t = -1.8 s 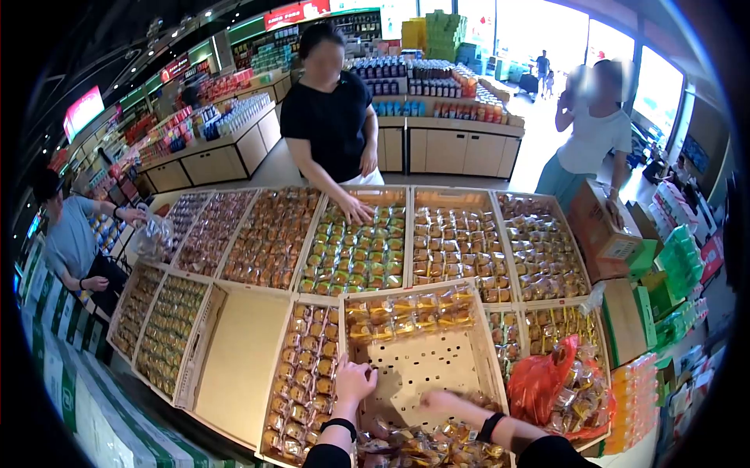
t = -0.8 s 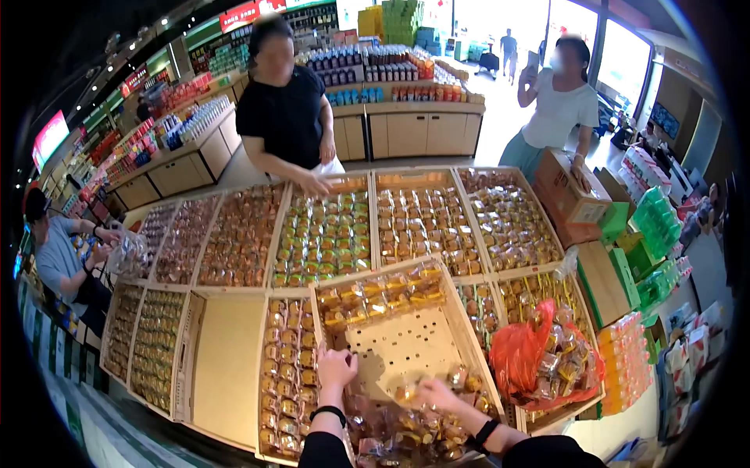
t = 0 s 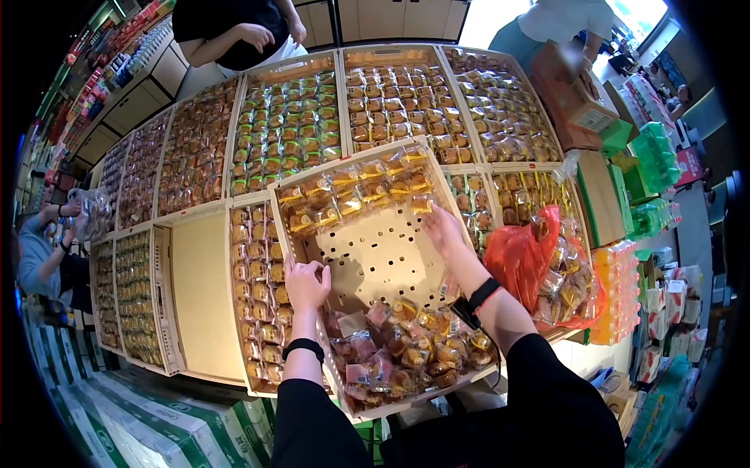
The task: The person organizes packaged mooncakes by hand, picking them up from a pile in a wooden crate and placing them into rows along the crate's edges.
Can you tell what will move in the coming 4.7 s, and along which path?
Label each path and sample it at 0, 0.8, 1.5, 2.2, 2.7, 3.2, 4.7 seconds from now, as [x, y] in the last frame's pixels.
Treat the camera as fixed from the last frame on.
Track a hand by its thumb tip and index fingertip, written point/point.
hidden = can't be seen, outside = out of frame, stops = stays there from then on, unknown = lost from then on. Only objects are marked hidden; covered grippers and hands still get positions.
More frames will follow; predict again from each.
perforated wooden crate: [381, 269] [376, 267] [378, 271] [376, 257] [376, 255] [374, 258] [375, 270]
yellow wrapped mooncake: hidden hidden [401, 305] [435, 208] [424, 198] [420, 195] hidden
right hand: [433, 202]/[428, 202] [412, 188]/[411, 195] [396, 317]/[403, 292] [427, 204]/[426, 202] [421, 186]/[420, 191] [418, 175]/[414, 194] [384, 196]/[388, 169]

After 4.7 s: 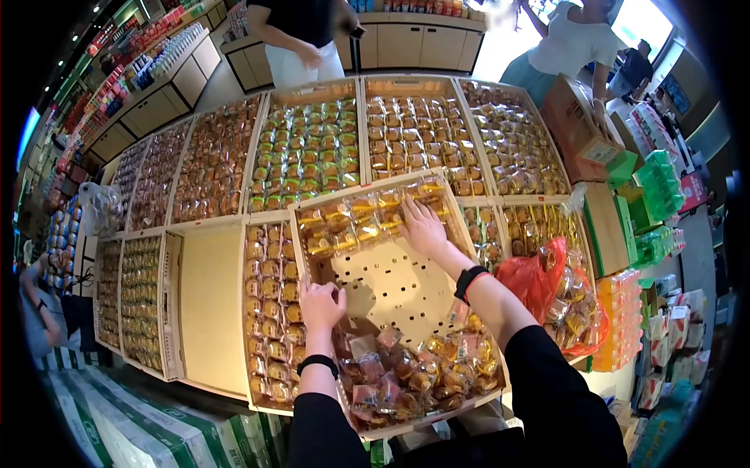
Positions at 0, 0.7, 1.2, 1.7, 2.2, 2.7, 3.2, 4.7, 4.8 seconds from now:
perforated wooden crate: [389, 295] [398, 285] [403, 299] [404, 300] [407, 302] stops
left hand: [342, 286]/[335, 291] [345, 289]/[336, 293] [350, 302]/[341, 297] [350, 342]/[351, 328] [392, 342]/[380, 323] [409, 338]/[405, 320] [410, 329]/[392, 320] [372, 343]/[369, 337] [376, 339]/[372, 335]
right hand: [401, 224]/[406, 199] [476, 288]/[484, 273] [477, 286]/[483, 286] stops

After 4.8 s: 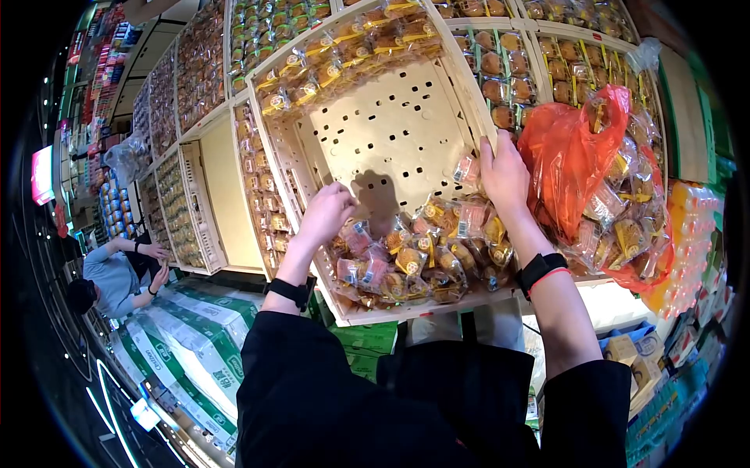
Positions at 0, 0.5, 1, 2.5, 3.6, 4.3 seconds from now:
yellow wrapped mooncake: hidden [465, 165] [425, 145] [278, 93] [278, 103] [278, 103]
yellow wrapped mooncake: hidden hidden hidden hidden [427, 172] [364, 79]
left hand: [354, 206]/[352, 201] [473, 171]/[451, 148] [426, 158]/[413, 119] [303, 102]/[292, 78] [380, 183]/[371, 166] [366, 95]/[356, 71]

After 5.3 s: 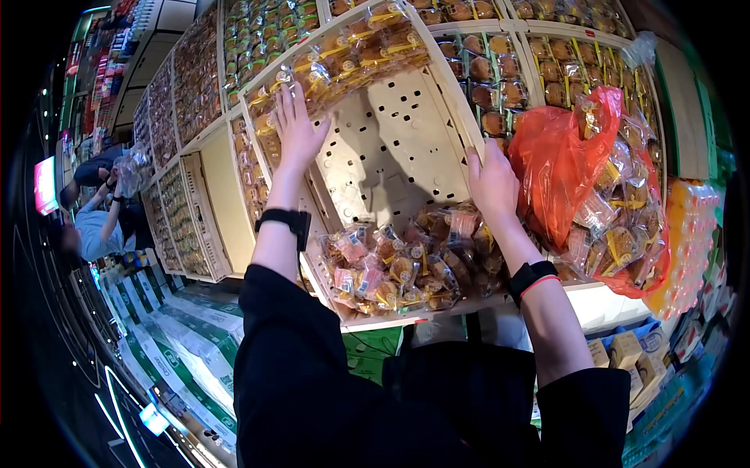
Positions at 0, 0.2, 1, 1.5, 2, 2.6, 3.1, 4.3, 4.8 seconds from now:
yellow wrapped mooncake: hidden hidden [378, 186] [378, 188] [362, 86] [347, 67] [334, 72] hidden hidden
yellow wrapped mooncake: hidden hidden hidden hidden hidden hidden hidden [358, 234] [371, 191]
left hand: [331, 118]/[301, 83] [349, 211]/[358, 197] [365, 185]/[359, 176] [379, 200]/[366, 176] [348, 65]/[363, 75] [353, 62]/[361, 69] [371, 87]/[344, 53] [364, 229]/[343, 215] [366, 213]/[362, 181]

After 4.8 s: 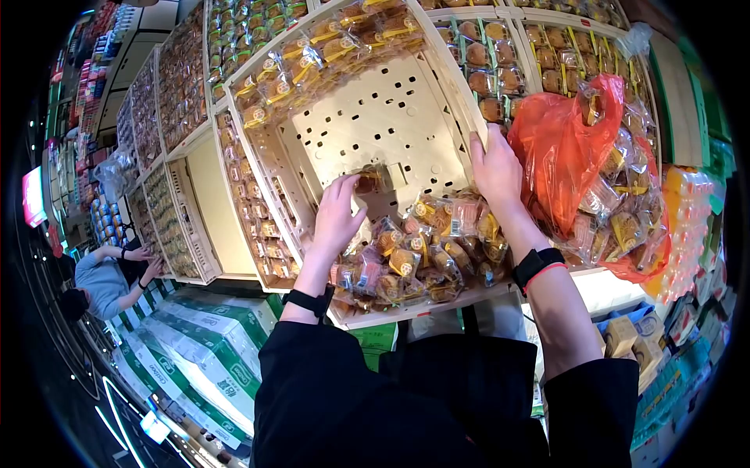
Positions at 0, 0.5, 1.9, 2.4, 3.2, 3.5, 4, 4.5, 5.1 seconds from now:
yellow wrapped mooncake: [367, 181] [370, 171] [379, 28] hidden hidden hidden hidden hidden hidden
yellow wrapped mooncake: hidden hidden hidden [456, 194] [422, 154] [410, 156] [417, 49] [398, 23] [401, 20]
left hand: [362, 205]/[357, 172] [363, 177]/[365, 158] [415, 109]/[416, 88] [457, 208]/[451, 181] [418, 166]/[429, 150] [409, 160]/[398, 136] [420, 64]/[409, 35] [396, 36]/[395, 6] [421, 100]/[421, 76]

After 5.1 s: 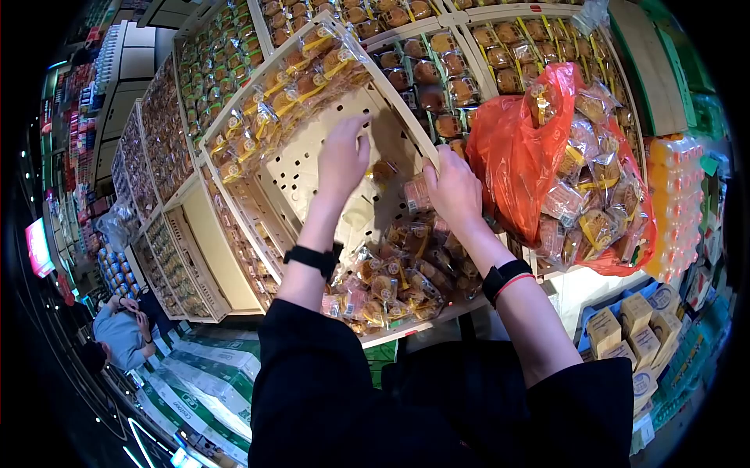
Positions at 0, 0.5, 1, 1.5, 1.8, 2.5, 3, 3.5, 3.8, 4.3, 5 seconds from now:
perforated wooden crate: [333, 173] [335, 176] [332, 174] [332, 176] [332, 177] [332, 177] [332, 177] [332, 177] [332, 177] [343, 194] [346, 191]
yellow wrapped mooncake: [382, 172] [385, 166] [390, 157] [408, 165] [445, 182] [666, 84] hidden hidden hidden hidden hidden
left hand: [370, 136]/[365, 112] [392, 177]/[375, 161] [373, 145]/[383, 142] [379, 153]/[389, 147] [420, 172]/[420, 171] [366, 130]/[344, 120] [364, 128]/[341, 118] [366, 131]/[342, 119] [366, 129]/[340, 118] [328, 192]/[323, 178] [332, 264]/[313, 251]
right hand: [426, 159]/[440, 157] [426, 164]/[439, 155] [427, 165]/[439, 156] [428, 159]/[440, 149] [445, 182]/[449, 158] [669, 76]/[663, 64] outside outside [654, 68]/[634, 58] [422, 182]/[435, 140] [432, 166]/[442, 153]

